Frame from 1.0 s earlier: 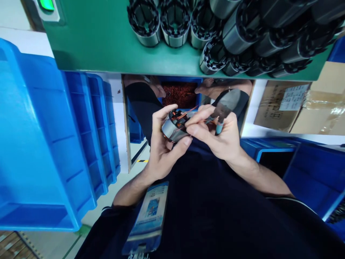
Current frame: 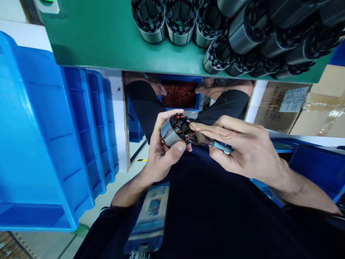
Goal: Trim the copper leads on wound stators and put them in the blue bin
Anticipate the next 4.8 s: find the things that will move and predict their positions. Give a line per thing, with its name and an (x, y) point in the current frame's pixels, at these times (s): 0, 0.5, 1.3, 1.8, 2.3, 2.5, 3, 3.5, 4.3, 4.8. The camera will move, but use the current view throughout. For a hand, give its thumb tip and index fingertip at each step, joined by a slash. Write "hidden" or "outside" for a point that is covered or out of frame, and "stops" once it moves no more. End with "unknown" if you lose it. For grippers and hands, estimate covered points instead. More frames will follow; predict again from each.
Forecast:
copper-wound stator: (176, 132) (176, 131) (182, 135) (181, 135) (179, 135) (180, 133) (167, 127) (175, 150) outside outside
blue-handled wire cutters: (211, 142) (210, 136) (210, 140) (209, 137) (206, 134) (205, 133) (196, 129) (211, 161) (186, 144) (184, 141)
left hand: (185, 143)/(181, 113) (184, 143)/(181, 114) (180, 138)/(185, 118) (182, 141)/(185, 118) (173, 125)/(179, 121) (172, 123)/(178, 121) (168, 130)/(168, 121) (190, 174)/(153, 131) outside outside
right hand: (212, 142)/(192, 126) (208, 137)/(190, 120) (205, 142)/(192, 129) (208, 136)/(189, 118) (203, 133)/(185, 113) (202, 132)/(185, 115) (182, 144)/(181, 132) (192, 166)/(194, 162) (165, 167)/(157, 160) unknown

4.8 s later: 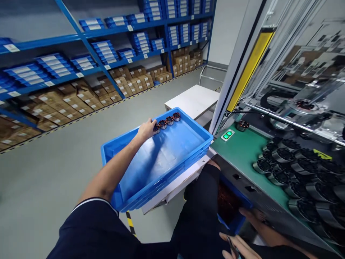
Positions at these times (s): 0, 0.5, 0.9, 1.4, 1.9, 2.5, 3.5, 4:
copper-wound stator: (156, 127) (156, 132) (164, 137) hidden hidden hidden hidden hidden
blue-handled wire cutters: (240, 246) (229, 245) (243, 252) outside outside outside stops
left hand: (159, 131)/(156, 124) (161, 136)/(157, 131) (191, 161)/(193, 152) (237, 172)/(238, 172) (244, 175)/(244, 173) (247, 174)/(247, 171) (249, 176)/(276, 180) (247, 174)/(276, 179)

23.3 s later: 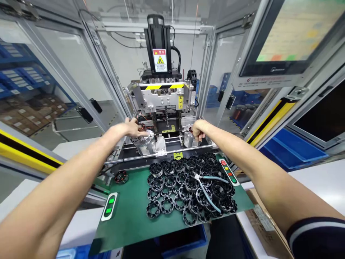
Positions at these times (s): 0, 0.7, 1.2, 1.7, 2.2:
copper-wound stator: (141, 129) (122, 237) (123, 213) stops
copper-wound stator: (194, 130) (146, 168) (132, 189) stops
unwound stator core: (154, 209) (154, 209) (154, 209) (153, 209) outside
unwound stator core: (167, 205) (167, 205) (167, 205) (169, 205) (171, 258)
left hand: (152, 129)/(139, 127) (129, 244)/(125, 249) (125, 226)/(124, 218) (158, 222)/(156, 217) outside
right hand: (197, 144)/(197, 141) (149, 182)/(154, 176) (141, 202)/(141, 192) (170, 216)/(172, 212) outside/(169, 249)

